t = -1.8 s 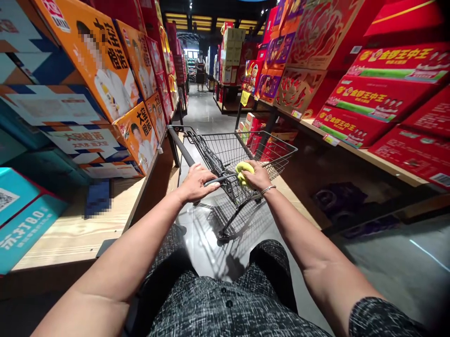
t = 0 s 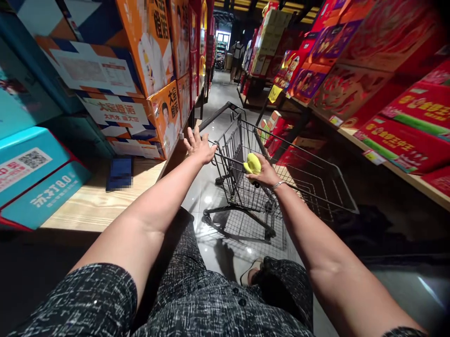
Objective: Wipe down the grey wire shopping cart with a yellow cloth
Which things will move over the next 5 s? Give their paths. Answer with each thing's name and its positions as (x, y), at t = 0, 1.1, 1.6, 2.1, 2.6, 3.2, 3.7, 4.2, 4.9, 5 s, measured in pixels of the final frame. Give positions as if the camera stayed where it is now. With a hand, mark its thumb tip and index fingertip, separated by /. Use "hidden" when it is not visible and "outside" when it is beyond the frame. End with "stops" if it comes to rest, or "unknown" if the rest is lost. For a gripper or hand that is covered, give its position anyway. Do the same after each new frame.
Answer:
grey wire shopping cart: (264, 183) (256, 202) (261, 196) (268, 190) (267, 189) (264, 186) (266, 186) stops
yellow cloth: (252, 164) hidden (235, 140) (239, 173) (247, 155) (265, 135) (257, 180) (272, 145) (258, 187) (256, 190)
left hand: (216, 147)/(207, 135) (234, 154)/(222, 143) (229, 160)/(223, 141) (229, 160)/(224, 142) (233, 158)/(225, 144) (233, 159)/(225, 145) (233, 160)/(227, 145) (232, 161)/(227, 146) (236, 162)/(240, 153) (236, 162)/(241, 157)

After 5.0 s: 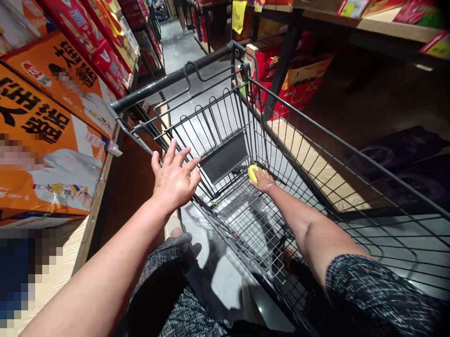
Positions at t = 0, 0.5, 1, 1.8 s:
yellow cloth: (253, 173) (231, 192) (220, 202) (259, 184)
right hand: (251, 180)/(253, 170) (235, 201)/(228, 195) (221, 209)/(219, 202) (262, 194)/(250, 187)

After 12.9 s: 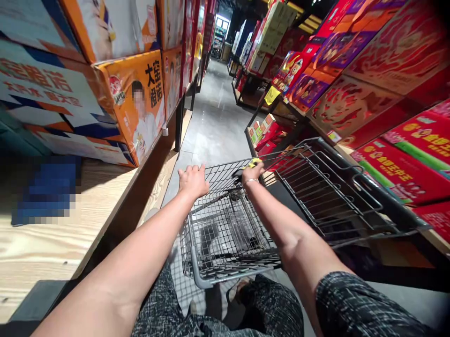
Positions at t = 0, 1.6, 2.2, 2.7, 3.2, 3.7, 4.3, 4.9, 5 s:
grey wire shopping cart: (281, 211) (254, 193) (262, 211) (282, 231) (286, 238) (290, 233) (286, 229) (279, 217) (279, 217)
yellow cloth: (254, 164) (273, 200) (267, 194) (258, 185) (181, 212) (225, 221) (218, 215) (216, 203) (216, 203)
left hand: (207, 181)/(203, 165) (208, 222)/(204, 188) (188, 202)/(194, 179) (174, 193)/(185, 193) (127, 202)/(185, 190) (136, 201)/(187, 193) (163, 190)/(184, 194) (209, 212)/(205, 197) (206, 213)/(205, 195)
right hand: (241, 169)/(247, 160) (273, 212)/(271, 200) unknown

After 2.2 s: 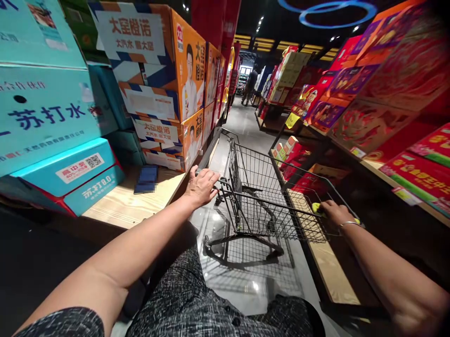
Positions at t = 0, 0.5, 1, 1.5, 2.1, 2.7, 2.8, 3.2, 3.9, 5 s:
grey wire shopping cart: (267, 198) (278, 207) (277, 207) (283, 207) (281, 207) (281, 204) (281, 204) (278, 202) (271, 199) (266, 186)
yellow cloth: (275, 192) (263, 181) (213, 194) (242, 207) (237, 206) (235, 191) (234, 191) (298, 205) (275, 198) (251, 227)
left hand: (217, 190)/(221, 176) (211, 177)/(215, 183) (196, 172)/(216, 180) (200, 172)/(217, 182) (209, 170)/(216, 183) (230, 195)/(227, 188) (228, 195)/(228, 187) (238, 192)/(228, 192) (237, 192)/(233, 193) (234, 179)/(229, 176)

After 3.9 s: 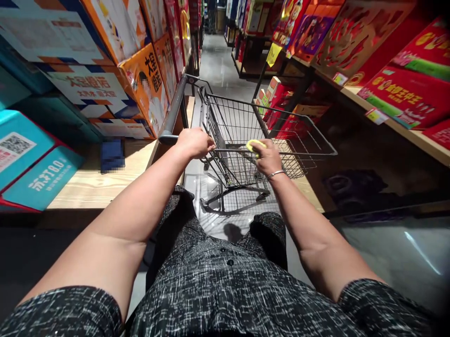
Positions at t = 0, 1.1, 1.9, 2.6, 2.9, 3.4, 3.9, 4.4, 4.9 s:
grey wire shopping cart: (250, 145) (245, 135) (248, 130) (247, 134) (247, 135) (245, 136) (246, 133) (249, 135) (251, 136)
yellow cloth: (255, 145) (238, 179) (245, 171) (254, 164) (241, 144) (288, 145) (273, 144) (261, 146) (261, 167)
left hand: (214, 146)/(211, 148) (211, 135)/(205, 134) (210, 131)/(206, 129) (206, 133)/(206, 132) (204, 136)/(199, 138) (209, 142)/(200, 142) (209, 135)/(206, 136) (248, 150)/(256, 136) (247, 145)/(252, 140)
right hand: (257, 158)/(250, 145) (231, 185)/(228, 186) (241, 179)/(238, 179) (256, 168)/(249, 167) (243, 155)/(235, 150) (290, 154)/(284, 144) (253, 144)/(251, 140) (255, 159)/(249, 153) (261, 173)/(255, 170)

